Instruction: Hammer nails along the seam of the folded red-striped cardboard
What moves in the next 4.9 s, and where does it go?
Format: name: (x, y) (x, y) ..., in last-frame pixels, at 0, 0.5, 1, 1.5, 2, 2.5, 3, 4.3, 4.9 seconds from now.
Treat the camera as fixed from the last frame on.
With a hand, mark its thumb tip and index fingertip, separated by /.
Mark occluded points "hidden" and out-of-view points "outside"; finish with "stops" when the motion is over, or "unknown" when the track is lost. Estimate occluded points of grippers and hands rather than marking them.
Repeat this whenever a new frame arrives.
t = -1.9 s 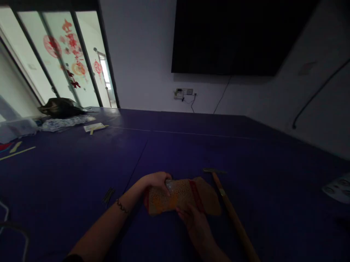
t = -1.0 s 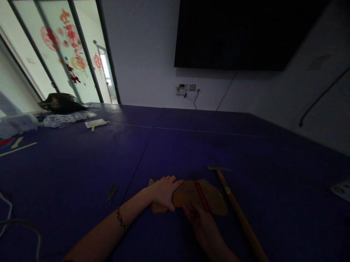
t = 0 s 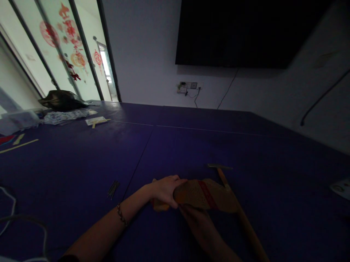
folded red-striped cardboard: (193, 194) (194, 196) (190, 192) (190, 196) (188, 197) (187, 195) (184, 192) (183, 191) (183, 186)
left hand: (177, 212)/(189, 183) (179, 214)/(188, 183) (176, 207)/(186, 179) (175, 210)/(187, 182) (176, 215)/(187, 185) (174, 208)/(186, 182) (175, 206)/(181, 179) (171, 201)/(175, 193) (171, 199)/(175, 190)
right hand: (185, 207)/(188, 193) (184, 205)/(186, 199) (188, 205)/(189, 204) (187, 209)/(184, 206) (183, 219)/(178, 219) (190, 207)/(180, 200) (183, 205)/(176, 197) (184, 202)/(177, 195) (184, 199)/(177, 192)

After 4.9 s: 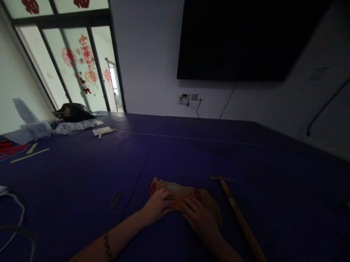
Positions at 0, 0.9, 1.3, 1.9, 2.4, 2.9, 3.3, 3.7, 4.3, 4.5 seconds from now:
small metal nail: hidden hidden hidden hidden hidden (117, 199) (149, 185) (188, 191) (192, 195) (192, 196)
left hand: (173, 212)/(177, 203) (172, 212)/(176, 200) (170, 211)/(174, 198) (119, 203)/(117, 207) (115, 204)/(114, 211) (118, 201)/(118, 202) (148, 186)/(150, 188) (189, 194)/(189, 195) (191, 196)/(191, 199) (192, 199)/(193, 199)
right hand: (187, 213)/(180, 205) (182, 221)/(177, 225) (179, 229)/(175, 234) (180, 228)/(175, 231) (179, 228)/(175, 232) (182, 222)/(177, 223) (191, 207)/(185, 201) (193, 208)/(186, 204) (197, 204)/(191, 203) (198, 204)/(191, 201)

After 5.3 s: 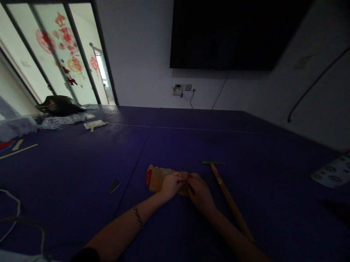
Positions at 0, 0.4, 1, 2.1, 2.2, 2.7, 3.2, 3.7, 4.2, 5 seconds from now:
wooden-handled hammer: (225, 191) (225, 191) (222, 181) (205, 207) (202, 209) (200, 208) (201, 205) (198, 205) stops
right hand: (189, 186)/(183, 185) (220, 184)/(222, 185) (220, 184)/(222, 189) (206, 225)/(201, 213) (204, 224)/(198, 215) (202, 224)/(197, 215) (200, 222)/(198, 211) (201, 226)/(197, 214) (198, 221)/(194, 212) (200, 225)/(196, 215)

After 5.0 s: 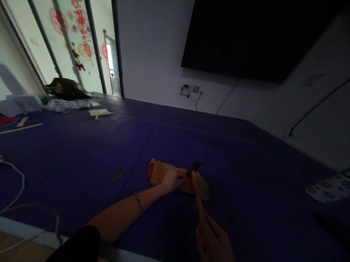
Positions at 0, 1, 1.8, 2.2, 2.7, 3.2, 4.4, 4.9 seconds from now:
wooden-handled hammer: (199, 202) (206, 208) stops
small metal nail: hidden hidden hidden hidden hidden (126, 177) (186, 177) (185, 177)
left hand: (187, 179)/(186, 179) (185, 181)/(186, 179) (159, 172)/(162, 168) (119, 175)/(120, 175) (118, 176)/(119, 180) (121, 180)/(122, 182) (187, 177)/(187, 178) (185, 179)/(186, 179)
right hand: (200, 219)/(195, 210) (203, 219)/(204, 232) (199, 218)/(203, 232) (197, 216)/(202, 231) (196, 217)/(202, 232) stops

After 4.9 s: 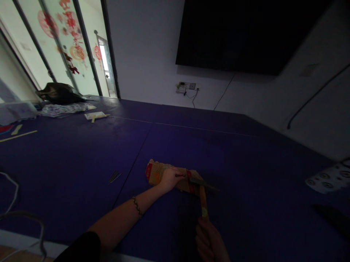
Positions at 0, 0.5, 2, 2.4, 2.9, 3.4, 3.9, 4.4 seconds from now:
wooden-handled hammer: (204, 209) (204, 208) (204, 209) (204, 209) (192, 202) (191, 201) stops
right hand: (200, 219)/(202, 233) (199, 218)/(200, 231) (200, 220)/(201, 232) (197, 217)/(199, 230) (186, 208)/(186, 219) (187, 210)/(186, 222) (186, 209)/(185, 218) (186, 207)/(185, 218)

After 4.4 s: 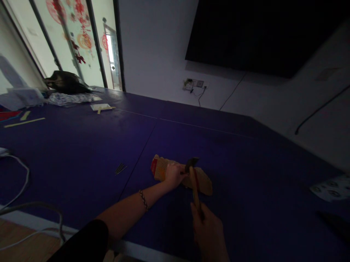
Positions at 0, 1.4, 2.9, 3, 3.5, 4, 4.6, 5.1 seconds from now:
wooden-handled hammer: (196, 196) (214, 209) (210, 208) (211, 209) (210, 208) (209, 207) (204, 203) (204, 203)
small metal nail: hidden hidden hidden hidden hidden (131, 174) (182, 165) (184, 172)
left hand: (187, 175)/(185, 174) (187, 175)/(186, 172) (124, 178)/(130, 171) (123, 179)/(130, 173) (124, 179)/(127, 179) (126, 176)/(128, 180) (183, 168)/(185, 167) (184, 172)/(186, 173)
right hand: (192, 203)/(189, 213) (211, 213)/(205, 215) (206, 213)/(202, 222) (206, 213)/(203, 223) (204, 211)/(202, 222) (203, 211)/(200, 222) (198, 208)/(195, 220) (199, 210)/(196, 220)

